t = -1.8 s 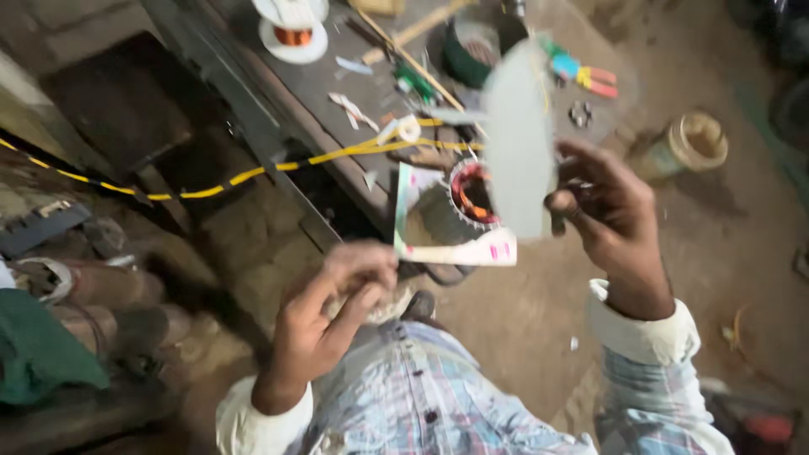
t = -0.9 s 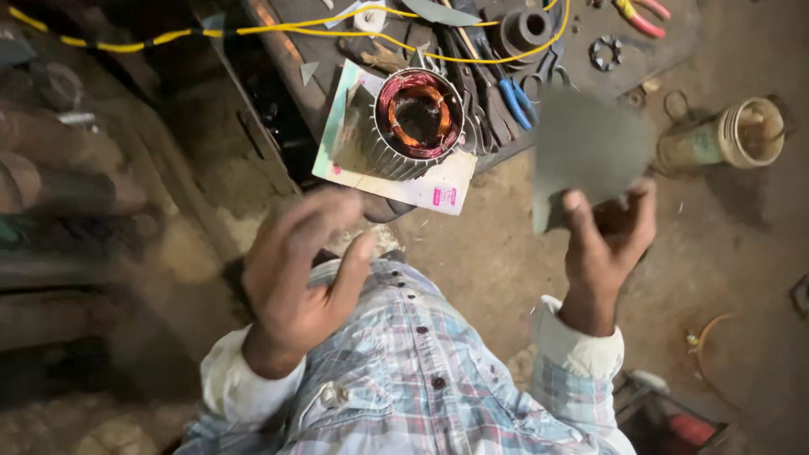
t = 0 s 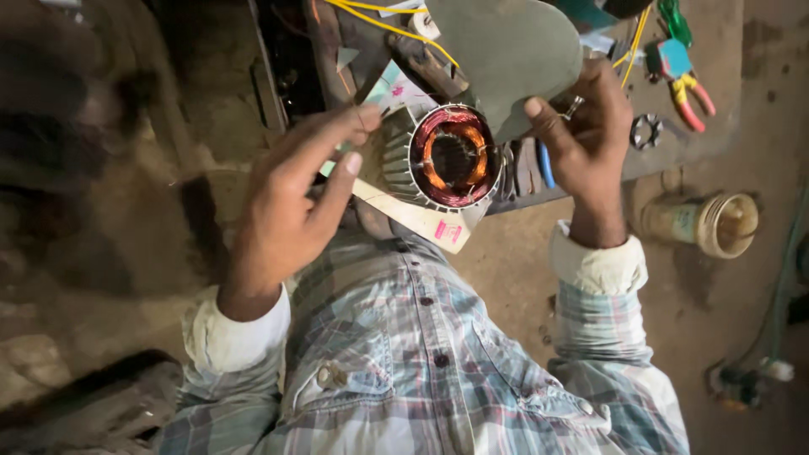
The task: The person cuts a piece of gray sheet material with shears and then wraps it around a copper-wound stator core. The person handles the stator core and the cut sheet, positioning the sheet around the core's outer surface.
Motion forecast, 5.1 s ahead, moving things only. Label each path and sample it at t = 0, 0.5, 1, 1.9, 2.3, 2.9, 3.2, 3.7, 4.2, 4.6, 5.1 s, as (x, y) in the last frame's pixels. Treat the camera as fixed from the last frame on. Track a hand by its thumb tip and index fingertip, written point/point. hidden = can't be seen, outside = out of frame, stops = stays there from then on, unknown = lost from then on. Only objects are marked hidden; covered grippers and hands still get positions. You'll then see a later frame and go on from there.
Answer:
gray insulation sheet: (508, 53) (491, 101) (454, 93) (449, 118) (438, 119) (443, 118) (443, 120) (436, 115) (436, 122) (439, 120) (452, 119)
left hand: (352, 150)/(366, 115) (391, 183)/(413, 179) (397, 142)/(354, 90) (401, 178)/(393, 159) (391, 177)/(387, 157) (418, 162)/(404, 130) (409, 163)/(405, 133) (401, 166)/(392, 131) (405, 170)/(396, 142) (408, 161)/(395, 125) (421, 171)/(413, 130)
right hand: (527, 99)/(552, 80) (516, 117)/(547, 96) (500, 111)/(516, 91) (495, 109)/(510, 99) (489, 105)/(496, 96) (483, 111)/(480, 87) (485, 123)/(478, 97) (476, 113)/(486, 105) (481, 119)/(485, 114) (504, 115)/(502, 110) (486, 136)/(501, 129)

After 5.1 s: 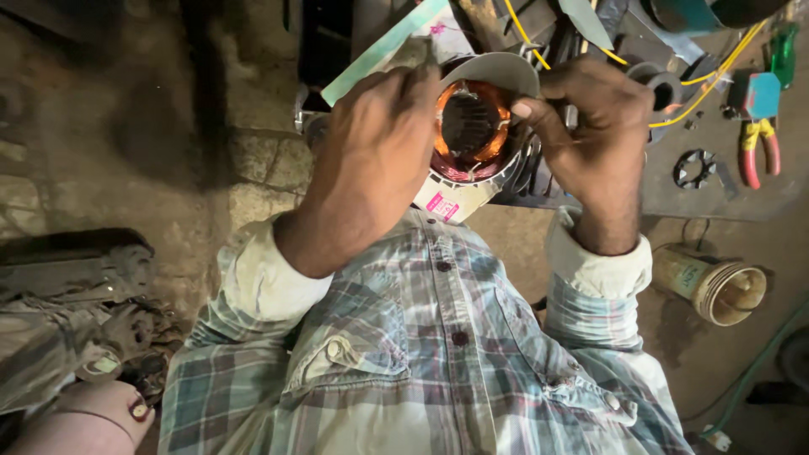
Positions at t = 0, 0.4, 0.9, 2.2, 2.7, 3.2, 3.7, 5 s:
gray insulation sheet: (487, 68) (487, 67) (488, 68) hidden hidden (614, 4) outside hidden
large metal shears: hidden hidden hidden (575, 148) (575, 148) (575, 148) (544, 132) outside
left hand: (431, 119)/(434, 64) (440, 111)/(440, 40) (439, 117)/(457, 9) unknown

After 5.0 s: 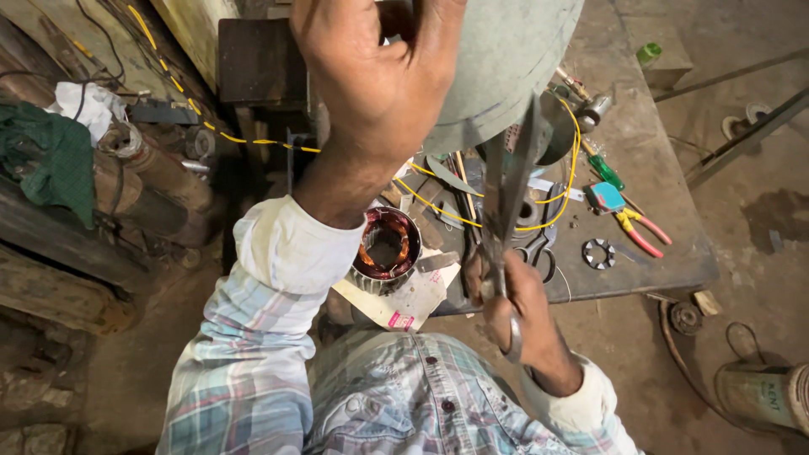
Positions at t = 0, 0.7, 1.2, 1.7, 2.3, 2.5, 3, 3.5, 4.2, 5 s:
gray insulation sheet: (493, 57) (508, 76) (514, 84) (511, 83) (541, 107) (534, 112) (542, 136) (526, 133) (455, 139) (418, 176)
large metal shears: (501, 221) (513, 213) (517, 215) (515, 201) (542, 194) (535, 197) (559, 179) (550, 171) (546, 195) (536, 202)
left hand: outside outside outside outside (507, 25)/(496, 18) (496, 39)/(485, 21) (518, 75)/(516, 63) (509, 81)/(510, 63) (476, 93)/(490, 77) (452, 138)/(467, 121)
right hand: (495, 293)/(480, 283) (494, 289)/(487, 267) (497, 295)/(490, 268) (482, 280)/(487, 269) (504, 268)/(495, 240) (497, 270)/(496, 241) (507, 239)/(497, 224) (508, 244)/(495, 215) (534, 246)/(519, 246) (531, 269)/(539, 261)

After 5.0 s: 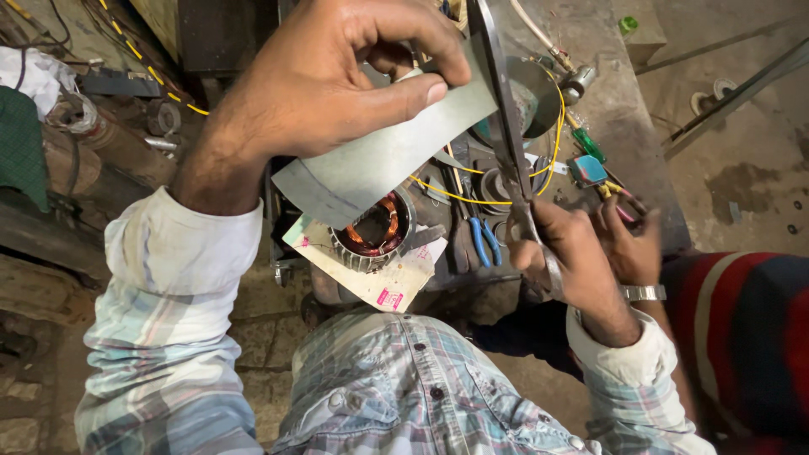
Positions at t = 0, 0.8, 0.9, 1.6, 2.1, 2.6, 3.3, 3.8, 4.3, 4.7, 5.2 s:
gray insulation sheet: (386, 142) (426, 39) (427, 54) (424, 72) (370, 76) (356, 149) (349, 157) (349, 169) (384, 103) (368, 110) (465, 45)
large metal shears: (516, 171) (479, 191) (488, 181) (492, 177) (494, 183) (463, 198) (457, 206) (452, 206) (499, 197) (505, 200) (517, 210)
left hand: (423, 98)/(440, 78) (375, 39)/(345, 23) (382, 54)/(354, 38) (382, 81)/(355, 58) (368, 55)/(356, 28) (387, 124)/(407, 103) (378, 140)/(390, 122) (374, 154)/(386, 139) (356, 82)/(363, 65) (347, 65)/(370, 54) (464, 58)/(455, 16)
right hand: (511, 243)/(519, 235) (488, 268)/(454, 247) (492, 261)/(460, 244) (487, 256)/(472, 246) (488, 243)/(474, 246) (485, 276)/(479, 260) (467, 281)/(480, 277) (462, 279)/(475, 274) (502, 260)/(491, 276) (513, 283)/(481, 266) (519, 290)/(486, 272)

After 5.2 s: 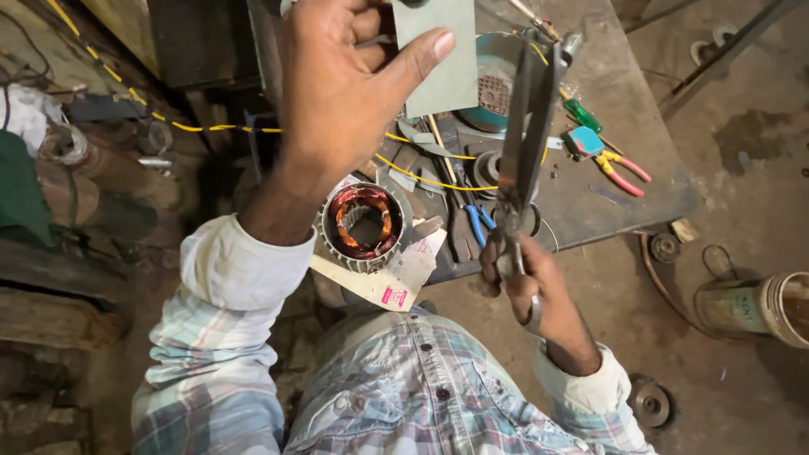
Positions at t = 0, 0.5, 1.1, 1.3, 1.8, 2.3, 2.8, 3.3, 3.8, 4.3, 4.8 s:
gray insulation sheet: (439, 32) (471, 50) (471, 50) (471, 50) (480, 52) (502, 74) (512, 99) (419, 123) (414, 136) (412, 130) (430, 69)
large metal shears: (516, 196) (503, 196) (507, 187) (507, 187) (511, 174) (526, 170) (545, 163) (517, 203) (514, 204) (530, 192) (506, 204)
left hand: (440, 46)/(425, 2) (473, 98)/outside (470, 97)/outside (475, 95)/outside (481, 109)/outside (501, 141)/(494, 24) (503, 171)/(509, 77) (415, 144)/(455, 93) (411, 159)/(453, 117) (405, 152)/(442, 104) (419, 90)/(385, 8)
right hand: (524, 280)/(490, 262) (508, 273)/(488, 264) (508, 279)/(494, 257) (510, 283)/(494, 256) (508, 268)/(498, 249) (506, 258)/(503, 237) (524, 247)/(509, 230) (521, 272)/(511, 261) (539, 298)/(520, 266) (530, 269)/(524, 262) (510, 274)/(494, 275)

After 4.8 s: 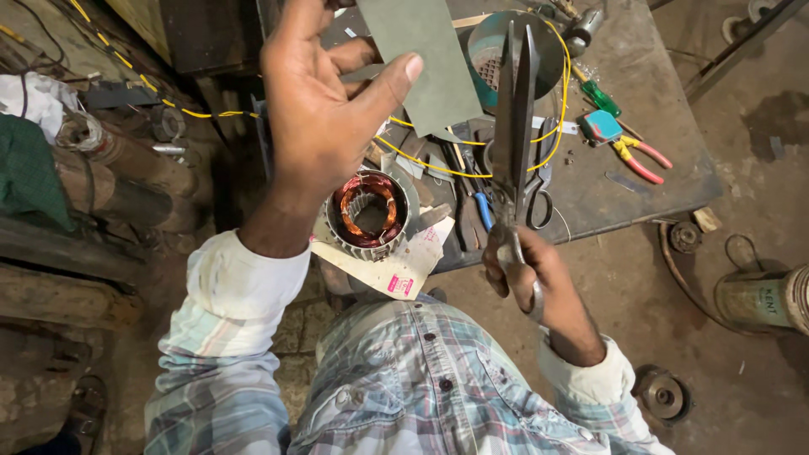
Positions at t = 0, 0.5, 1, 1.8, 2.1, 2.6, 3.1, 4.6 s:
gray insulation sheet: (423, 44) (416, 43) (420, 53) (439, 59) (440, 59) (440, 55) (440, 53) (486, 96)
large metal shears: (508, 190) (511, 193) (508, 196) (495, 208) (499, 202) (499, 196) (499, 194) (524, 172)
left hand: (412, 67)/outside (421, 61)/outside (410, 54)/outside (431, 117)/(396, 4) (433, 117)/outside (436, 110)/(402, 7) (433, 114)/(400, 12) (466, 173)/(462, 64)
right hand: (511, 262)/(495, 263) (526, 273)/(492, 261) (519, 268)/(491, 265) (505, 287)/(491, 272) (506, 282)/(491, 268) (506, 292)/(492, 265) (492, 271)/(497, 268) (516, 264)/(503, 239)

